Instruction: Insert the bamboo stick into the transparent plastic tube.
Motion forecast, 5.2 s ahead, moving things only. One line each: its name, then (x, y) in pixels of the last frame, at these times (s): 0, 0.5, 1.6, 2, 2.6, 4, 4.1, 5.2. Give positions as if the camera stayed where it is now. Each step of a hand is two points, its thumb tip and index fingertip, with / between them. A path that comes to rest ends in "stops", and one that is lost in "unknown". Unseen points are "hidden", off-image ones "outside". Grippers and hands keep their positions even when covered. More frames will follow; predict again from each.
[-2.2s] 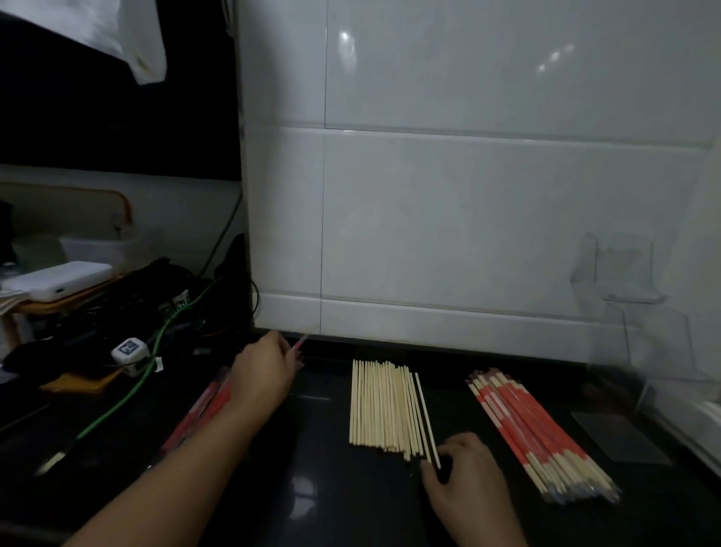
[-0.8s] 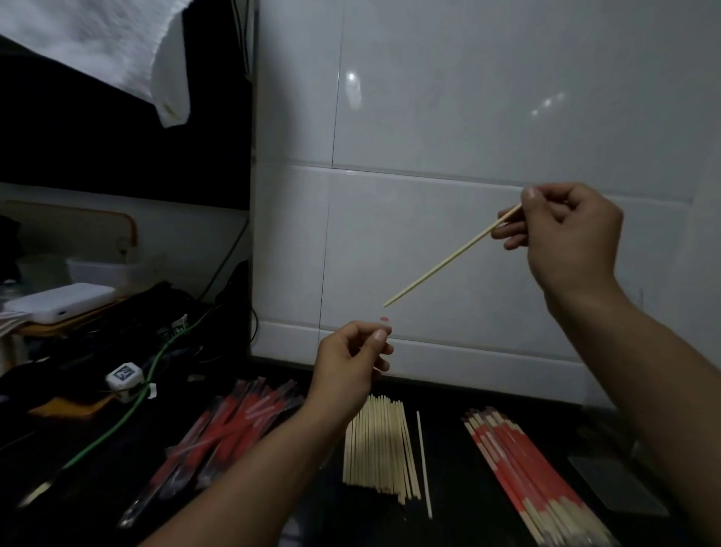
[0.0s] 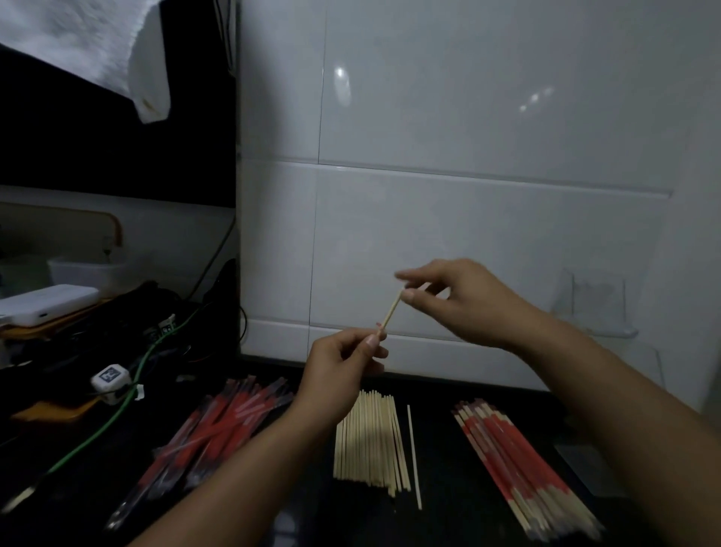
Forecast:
red and clear plastic sleeve: (360, 372) (346, 410) (302, 452) (297, 446) (323, 423) (335, 420) (340, 422) (356, 386)
bamboo stick: (413, 457) (414, 454) (412, 451) (431, 452) (442, 386) (414, 350) (395, 364) hidden
left hand: (371, 336)/(387, 331) (360, 336)/(373, 327) (364, 414)/(381, 397) (350, 386)/(364, 367) (355, 370)/(372, 371) (378, 375)/(392, 379) (379, 371)/(394, 374) (371, 364)/(370, 345)
right hand: (405, 286)/(393, 272) (412, 491)/(415, 485) outside/(364, 506) (421, 466)/(428, 455) (461, 380)/(459, 380) (443, 313)/(437, 318) (408, 338)/(406, 312) (375, 313)/(376, 324)

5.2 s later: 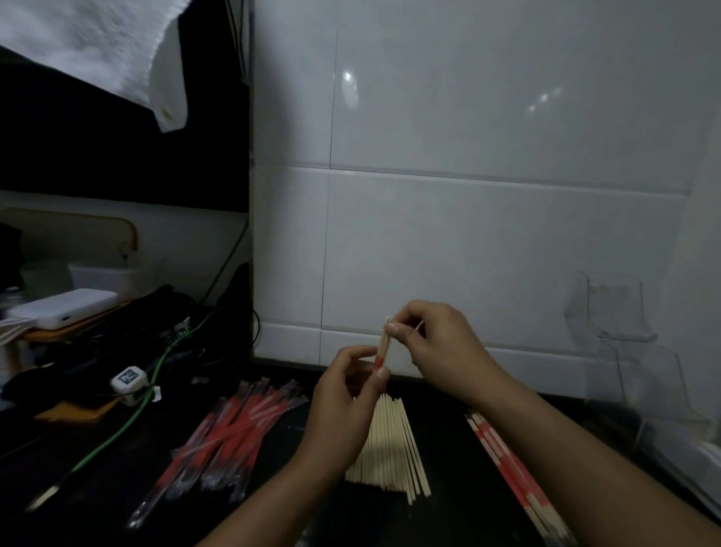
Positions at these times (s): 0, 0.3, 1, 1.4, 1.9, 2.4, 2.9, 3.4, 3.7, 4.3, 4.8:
red and clear plastic sleeve: (371, 389) (383, 384) (384, 381) (389, 380) (388, 384) (389, 386) (398, 396) (400, 396) (400, 390) (515, 435) hidden
left hand: (385, 367)/(384, 349) (388, 380)/(394, 372) (386, 376)/(395, 369) (387, 377)/(397, 367) (397, 396)/(399, 385) (398, 398)/(399, 389) (403, 415)/(405, 401) (400, 412)/(404, 406) (397, 404)/(404, 405) (343, 390)/(344, 384) (269, 452)/(280, 413)
right hand: (389, 316)/(390, 327) (393, 297)/(393, 308) (396, 313)/(387, 286) (405, 300)/(404, 307) (413, 294)/(404, 288) (402, 318)/(393, 304) (407, 323)/(407, 315) (430, 325)/(428, 304) (426, 311)/(419, 315) (490, 413)/(509, 426) (478, 409)/(483, 405)

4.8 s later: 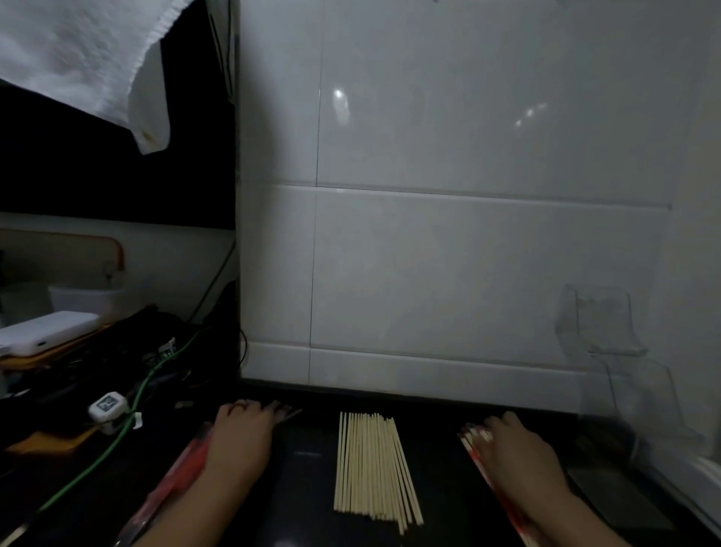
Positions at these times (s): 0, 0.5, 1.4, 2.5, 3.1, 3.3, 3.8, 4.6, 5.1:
red and clear plastic sleeve: hidden (323, 413) (334, 404) (336, 403) (337, 406) (340, 413) (331, 420) (339, 421) (341, 424)
bamboo stick: hidden hidden hidden (454, 294) (447, 302) (398, 335) hidden hidden hidden
bamboo stick: hidden hidden hidden hidden hidden hidden hidden (404, 453) (450, 227)
left hand: (255, 480)/(267, 438) (327, 375)/(337, 361) (347, 341)/(359, 339) (355, 351)/(368, 343) (360, 356)/(374, 350) (369, 359)/(383, 355) (359, 355)/(371, 344) (357, 355)/(368, 351) (359, 357)/(367, 352)
right hand: (471, 430)/(476, 425) (389, 489)/(395, 478) (408, 492)/(407, 496) (529, 250)/(506, 266) (507, 253)/(488, 266) (443, 281)/(434, 292) (435, 343)/(420, 315) (422, 471)/(422, 470) (527, 227)/(522, 241)

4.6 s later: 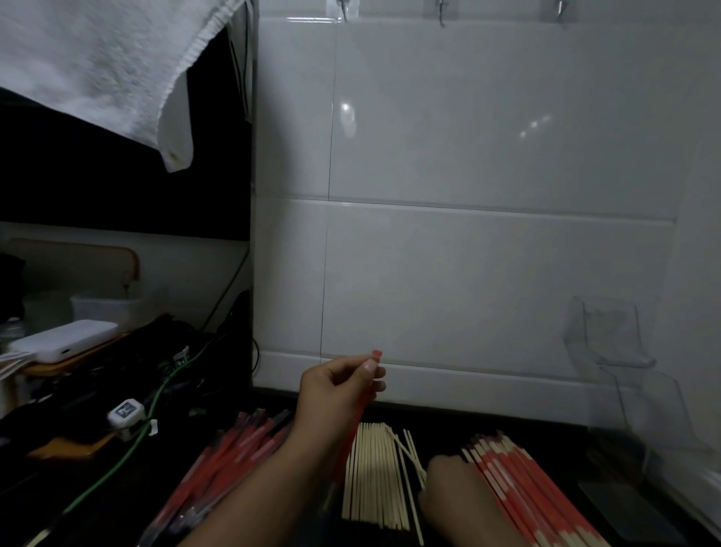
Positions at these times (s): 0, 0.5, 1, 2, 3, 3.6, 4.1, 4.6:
red and clear plastic sleeve: (353, 429) (354, 432) (355, 431) (359, 441) (361, 442) (366, 445) stops
bamboo stick: (415, 462) (460, 243) (469, 296) (467, 304) (459, 305) (462, 305) (464, 307) (434, 328)
left hand: (370, 365)/(380, 361) (372, 366)/(379, 362) (377, 369)/(385, 366) (378, 374)/(389, 363) (385, 379)/(394, 374) (391, 382)/(396, 377) (390, 384)/(398, 379) (395, 387)/(404, 381)
right hand: (432, 480)/(433, 479) (534, 243)/(530, 256) (523, 242)/(515, 250) (518, 249)/(511, 255) (503, 248)/(497, 254) (509, 250)/(501, 256) (509, 252)/(503, 258) (463, 267)/(468, 249)

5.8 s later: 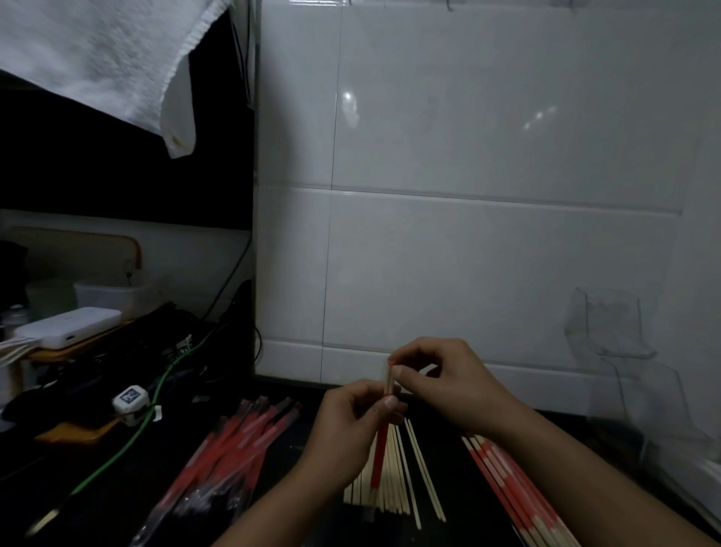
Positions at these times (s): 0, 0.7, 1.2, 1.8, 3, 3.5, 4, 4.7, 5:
red and clear plastic sleeve: (381, 442) (403, 407) (468, 455) hidden hidden hidden hidden hidden hidden
red and clear plastic sleeve: hidden hidden hidden hidden hidden (286, 454) (392, 339) (381, 342) (384, 372)
bamboo stick: (426, 468) (426, 468) (426, 468) (426, 468) (422, 469) (419, 460) (435, 390) (458, 295) (466, 304)
bamboo stick: (421, 469) (421, 469) (421, 469) (421, 469) (418, 470) (415, 457) (412, 400) stops
left hand: (391, 400)/(404, 393) (404, 411)/(411, 405) (413, 429)/(422, 430) (414, 492)/(402, 469) (289, 449)/(292, 441) (317, 428)/(318, 434) (409, 333)/(415, 321) (399, 326)/(402, 331) (406, 350)/(412, 348)
right hand: (393, 366)/(386, 363) (419, 316)/(415, 320) (471, 408)/(463, 420) (464, 429)/(464, 431) (408, 469)/(428, 491) (414, 459)/(423, 472) unknown

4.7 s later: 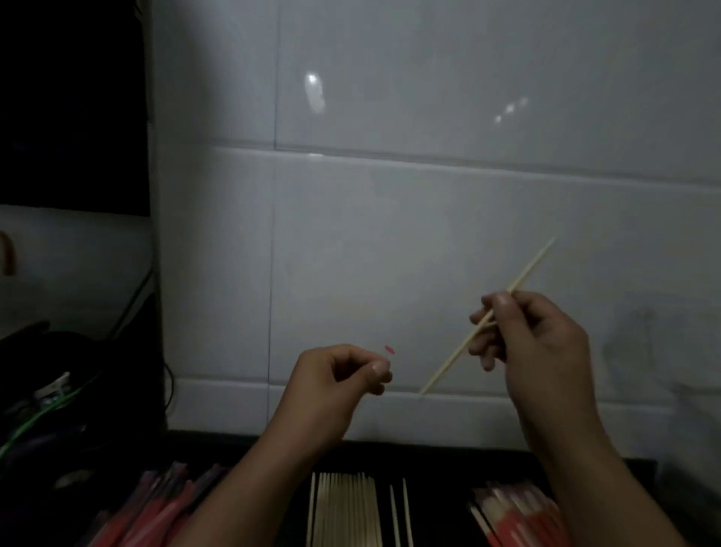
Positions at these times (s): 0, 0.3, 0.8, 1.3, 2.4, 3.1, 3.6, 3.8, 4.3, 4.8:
red and clear plastic sleeve: (355, 389) (361, 436) (368, 453) (359, 470) (356, 461) (358, 429) (347, 436) (343, 435) (343, 436) (358, 455)
bamboo stick: (488, 317) (494, 329) (498, 330) (500, 328) (412, 357) hidden hidden hidden hidden hidden
bamboo stick: (408, 521) (408, 521) (408, 521) (408, 521) (408, 521) (408, 521) outside (420, 496) (449, 375) (515, 315)
left hand: (383, 362)/(389, 371) (394, 397)/(404, 395) (413, 399)/(419, 399) (411, 399)/(421, 398) (395, 367)/(406, 365) (368, 342)/(376, 331) (365, 343)/(371, 334) (364, 343)/(370, 334) (364, 345)/(373, 342) (394, 376)/(403, 370)
right hand: (502, 296)/(481, 306) (512, 306)/(492, 312) (516, 308)/(495, 311) (519, 306)/(499, 308) (456, 343)/(487, 260) (394, 521)/(384, 489) (385, 546)/(373, 505) unknown

